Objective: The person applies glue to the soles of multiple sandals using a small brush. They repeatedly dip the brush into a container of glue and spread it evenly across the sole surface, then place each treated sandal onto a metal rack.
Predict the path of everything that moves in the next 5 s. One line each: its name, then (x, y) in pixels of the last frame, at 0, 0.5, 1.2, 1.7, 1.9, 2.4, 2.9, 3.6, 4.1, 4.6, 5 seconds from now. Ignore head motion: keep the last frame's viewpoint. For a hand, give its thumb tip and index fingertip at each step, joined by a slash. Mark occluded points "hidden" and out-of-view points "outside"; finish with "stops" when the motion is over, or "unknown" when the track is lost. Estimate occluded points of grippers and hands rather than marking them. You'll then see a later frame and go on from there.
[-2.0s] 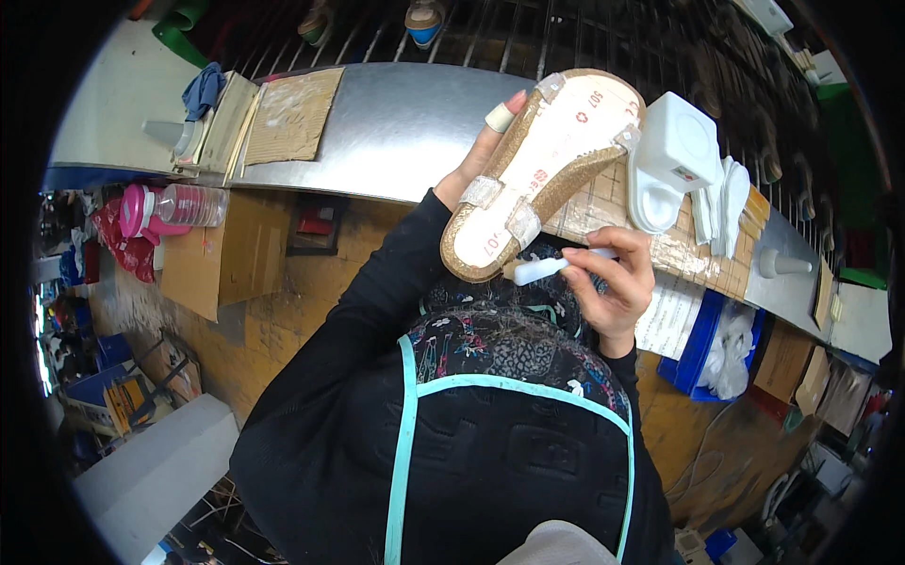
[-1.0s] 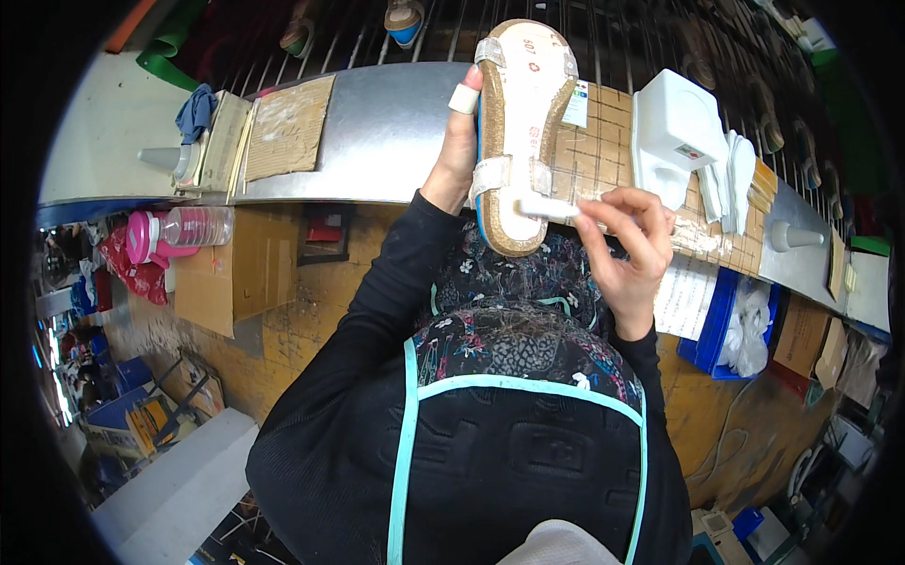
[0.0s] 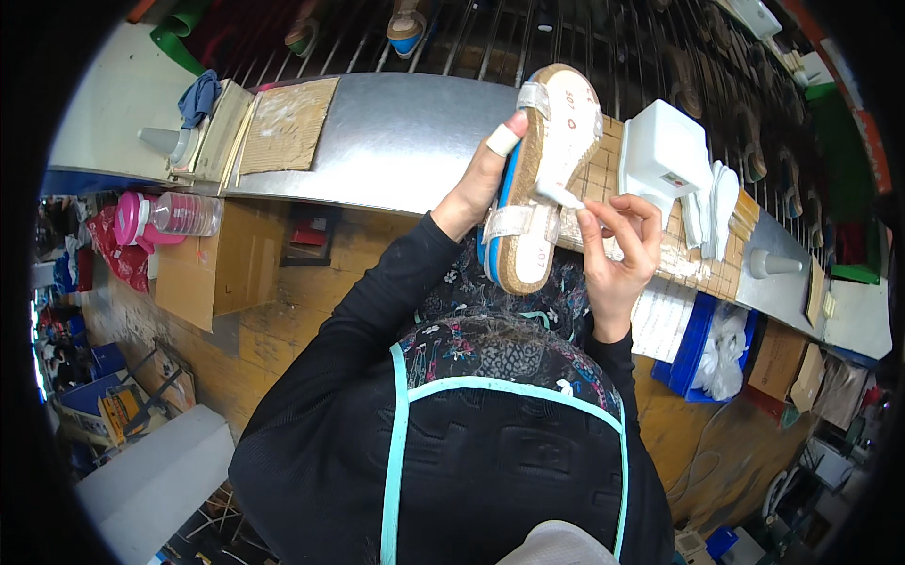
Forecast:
cork-soled sandal on blue last: (537, 178) (540, 177) (526, 146) (537, 53) (527, 40) (527, 30) (512, 17) stops
cork-soled sandal on blue last: (683, 85) (683, 85) (683, 85) (683, 85) (683, 85) (683, 85) (683, 85) (683, 85) (666, 78) (628, 51) (510, 183)
small white glue brush: (580, 206) (583, 221) (574, 205) (605, 207) (606, 209) (609, 211) (722, 127) hidden hidden (715, 67) (678, 249)
left hand: (516, 109)/(557, 124) (515, 114)/(553, 131) (474, 92)/(533, 110) (492, 42)/(552, 61) (476, 34)/(524, 36) (489, 49)/(506, 74) (578, 80)/(604, 89) (567, 73)/(599, 80) (568, 73)/(600, 81) (559, 75)/(611, 95) (463, 233)/(510, 155)
right hand: (575, 216)/(588, 204) (580, 230)/(590, 216) (580, 211)/(582, 198) (617, 207)/(610, 202) (616, 210)/(609, 205) (617, 208)/(604, 209) (716, 82)/(713, 88) (681, 92)/(681, 99) (662, 99)/(670, 100) (688, 85)/(701, 85) (678, 250)/(676, 250)

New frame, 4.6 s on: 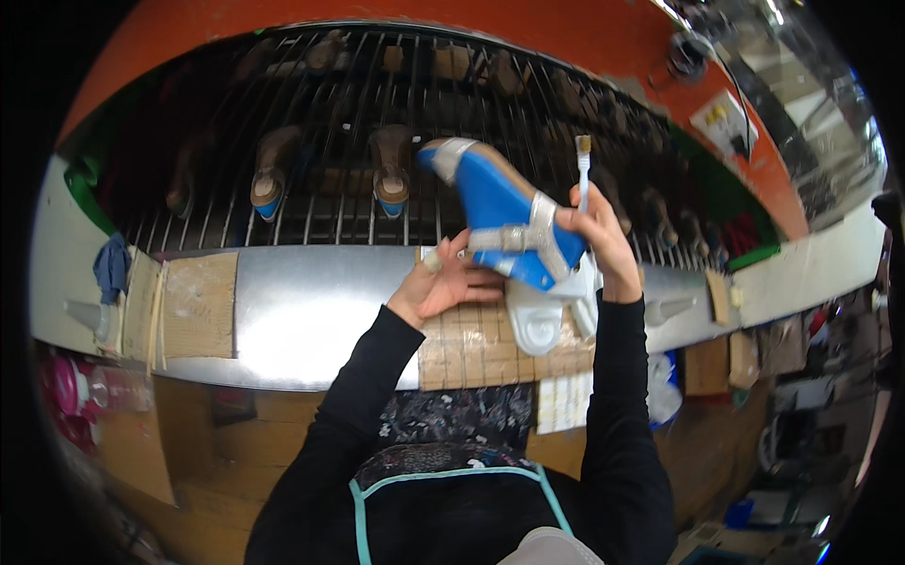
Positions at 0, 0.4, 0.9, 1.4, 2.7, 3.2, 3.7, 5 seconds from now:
cork-soled sandal on blue last: (502, 212) (409, 377) (361, 390) (353, 382) (467, 379) (466, 385) (470, 379) (462, 375)
small white glue brush: (583, 184) (575, 348) (559, 325) (559, 335) (538, 288) (530, 326) (550, 312) (518, 362)
left hand: (440, 238)/(488, 233) (395, 420)/(410, 323) (403, 416)/(300, 321) (305, 425)/(300, 311) (456, 364)/(444, 344) (453, 365)/(450, 351) (475, 361)/(454, 345) (463, 354)/(446, 341)
right hand: (558, 213)/(570, 204) (575, 350)/(574, 349) (557, 329)/(560, 325) (567, 335)/(565, 339) (535, 299)/(548, 283) (528, 336)/(535, 319) (552, 321)/(557, 306) (515, 370)/(519, 356)

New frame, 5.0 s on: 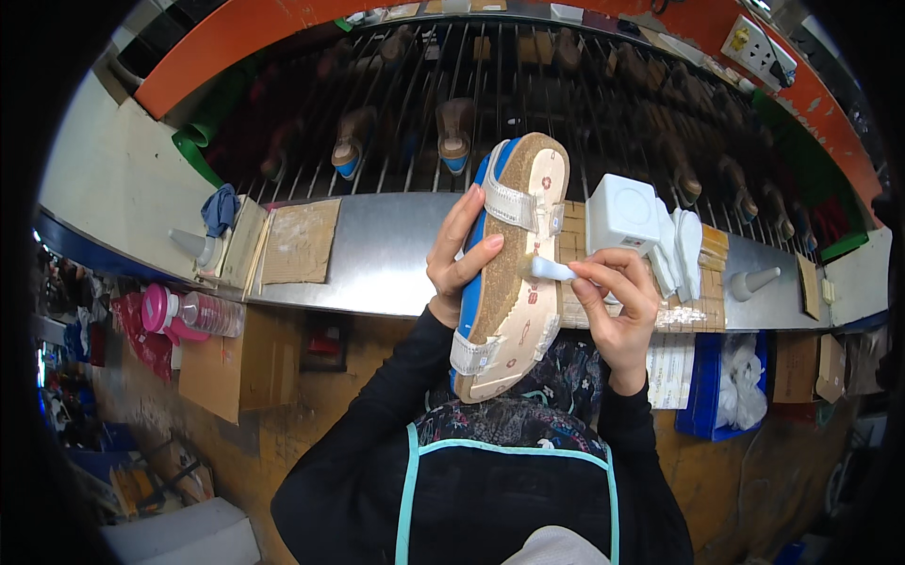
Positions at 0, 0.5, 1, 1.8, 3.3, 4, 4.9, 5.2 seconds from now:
cork-soled sandal on blue last: (511, 268) (510, 259) (510, 252) (504, 258) (496, 245) (491, 240) (492, 252) (489, 257)
small white glue brush: (573, 274) (560, 304) (549, 325) (569, 318) (560, 320) (552, 318) (541, 333) (539, 338)
left hand: (524, 267)/(501, 240) (524, 249)/(500, 222) (519, 237)/(502, 211) (519, 252)/(500, 213) (504, 235)/(479, 194) (494, 228)/(470, 190) (512, 243)/(483, 193) (517, 254)/(492, 194)
right hand: (570, 284)/(572, 265) (555, 314)/(563, 295) (550, 328)/(550, 317) (572, 322)/(571, 306) (562, 325)/(561, 310) (548, 324)/(555, 309) (540, 340)/(543, 320) (542, 339)/(542, 324)

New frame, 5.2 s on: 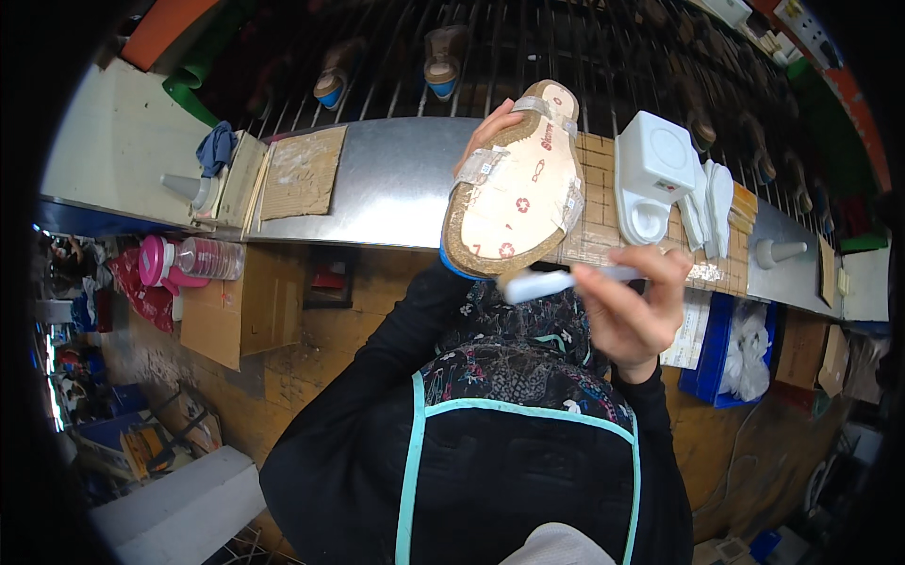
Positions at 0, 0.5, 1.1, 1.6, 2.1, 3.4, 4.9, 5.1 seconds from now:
cork-soled sandal on blue last: (515, 184) (517, 197) (519, 207) (471, 177) (463, 230) (556, 226) (569, 210) (572, 203)
small white glue brush: (570, 280) (584, 269) (580, 277) (677, 250) (666, 232) (605, 201) (617, 202) (616, 207)
left hand: (546, 183)/(520, 115) (537, 182)/(540, 128) (529, 179)/(542, 140) (501, 202)/(473, 119) (394, 202)/(445, 182) (545, 211)/(549, 205) (551, 151)/(583, 163) (549, 139)/(582, 158)
right hand: (571, 281)/(577, 264) (581, 273)/(586, 261) (571, 281)/(588, 267) (676, 257)/(680, 246) (668, 240)/(670, 237) (606, 215)/(615, 198) (616, 211)/(625, 198) (615, 217)/(623, 202)

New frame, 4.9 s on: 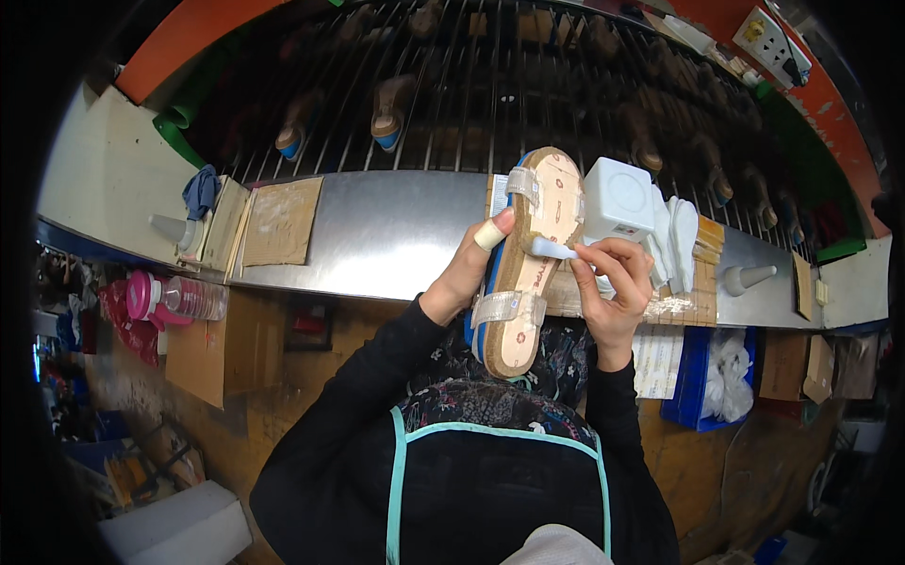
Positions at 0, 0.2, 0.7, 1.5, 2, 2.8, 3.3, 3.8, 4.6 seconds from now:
cork-soled sandal on blue last: (526, 263) (528, 256) (520, 237) (504, 244) (455, 222) (466, 225) (511, 240) (517, 250) (525, 256)
small white glue brush: (571, 253) (570, 258) (555, 281) (564, 243) (523, 295) (531, 322) (532, 314) (516, 335) (546, 316)
left hand: (505, 209)/(541, 215) (503, 198)/(540, 210) (489, 177)/(532, 187) (469, 190)/(516, 197) (417, 199)/(450, 191) (421, 169)/(472, 163) (479, 178)/(521, 183) (484, 186)/(532, 195) (490, 192)/(540, 201)
right hand: (571, 261)/(578, 248) (570, 266)/(576, 253) (553, 288)/(560, 274) (567, 254)/(571, 240) (525, 306)/(531, 292) (525, 325)/(535, 308) (531, 325)/(534, 307) (519, 341)/(517, 326) (543, 323)/(550, 309)

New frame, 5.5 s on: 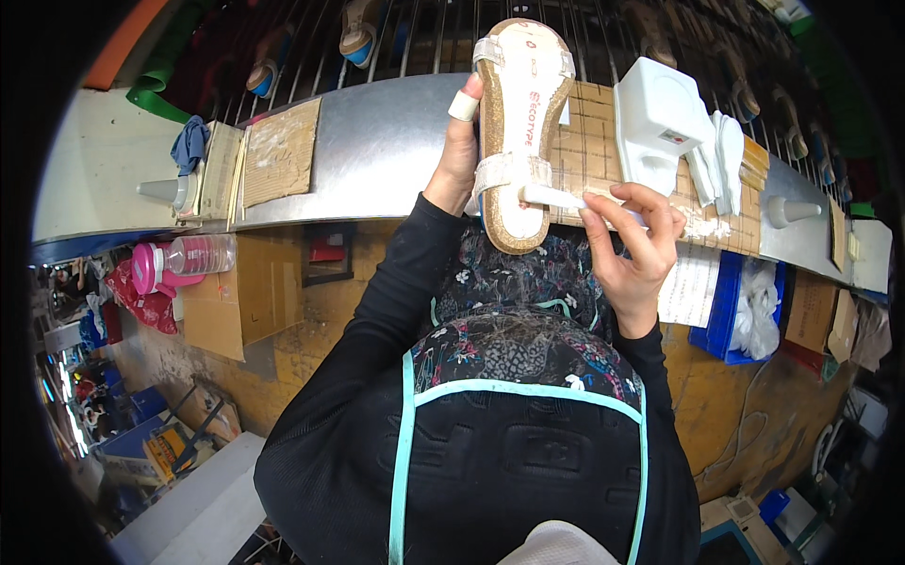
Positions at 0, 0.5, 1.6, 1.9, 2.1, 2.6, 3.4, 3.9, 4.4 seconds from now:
cork-soled sandal on blue last: (519, 136) (554, 156) (534, 152) (538, 154) (548, 156) (487, 117) (445, 35) (433, 23) (462, 10)
small white glue brush: (580, 202) (614, 150) (604, 158) (593, 166) (618, 114) (605, 168) (579, 175) (569, 169) (582, 177)
left hand: (469, 74)/(523, 75) (517, 101)/(563, 121) (542, 165)/(522, 122) (531, 158)/(528, 125) (519, 153)/(542, 134) (433, 86)/(519, 91) (428, 21)/(452, 21) (410, 23)/(433, 19) (459, 54)/(437, 57)
right hand: (583, 217)/(591, 200) (616, 161)/(622, 147) (603, 169)/(612, 157) (595, 171)/(601, 157) (616, 125)/(624, 116) (612, 176)/(592, 165) (581, 180)/(568, 177) (578, 167)/(557, 169) (590, 175)/(566, 194)

